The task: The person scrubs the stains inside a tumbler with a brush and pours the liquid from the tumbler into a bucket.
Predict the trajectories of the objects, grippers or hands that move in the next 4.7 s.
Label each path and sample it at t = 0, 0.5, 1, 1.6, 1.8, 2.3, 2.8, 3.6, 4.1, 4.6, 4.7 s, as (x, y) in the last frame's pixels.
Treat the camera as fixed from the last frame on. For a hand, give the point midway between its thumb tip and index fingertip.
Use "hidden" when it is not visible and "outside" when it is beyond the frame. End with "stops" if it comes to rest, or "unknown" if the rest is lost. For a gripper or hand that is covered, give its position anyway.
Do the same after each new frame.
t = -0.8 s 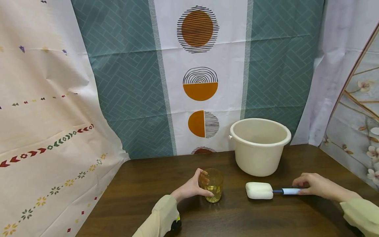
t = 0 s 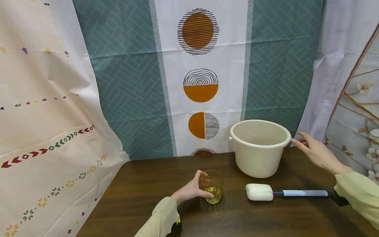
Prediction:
amber glass tumbler: (211, 187) (211, 187) (211, 187) (212, 185) (210, 177) (212, 157) (215, 140) (224, 128) (228, 125) (231, 125) (232, 125)
left hand: (208, 185) (208, 185) (208, 185) (209, 182) (208, 176) (210, 154) (213, 138) (224, 127) (229, 125) (232, 124) (232, 124)
right hand: (295, 137) (288, 130) (285, 132) stops

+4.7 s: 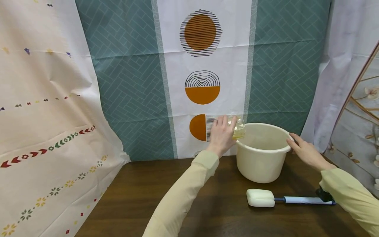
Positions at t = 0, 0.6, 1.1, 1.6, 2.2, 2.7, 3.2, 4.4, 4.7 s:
amber glass tumbler: (233, 128) (237, 127) (238, 127) (232, 130) (224, 135) (217, 153) (209, 168) (213, 188) (213, 189)
left hand: (234, 127) (237, 123) (240, 124) (232, 129) (222, 135) (214, 150) (207, 165) (211, 187) (211, 189)

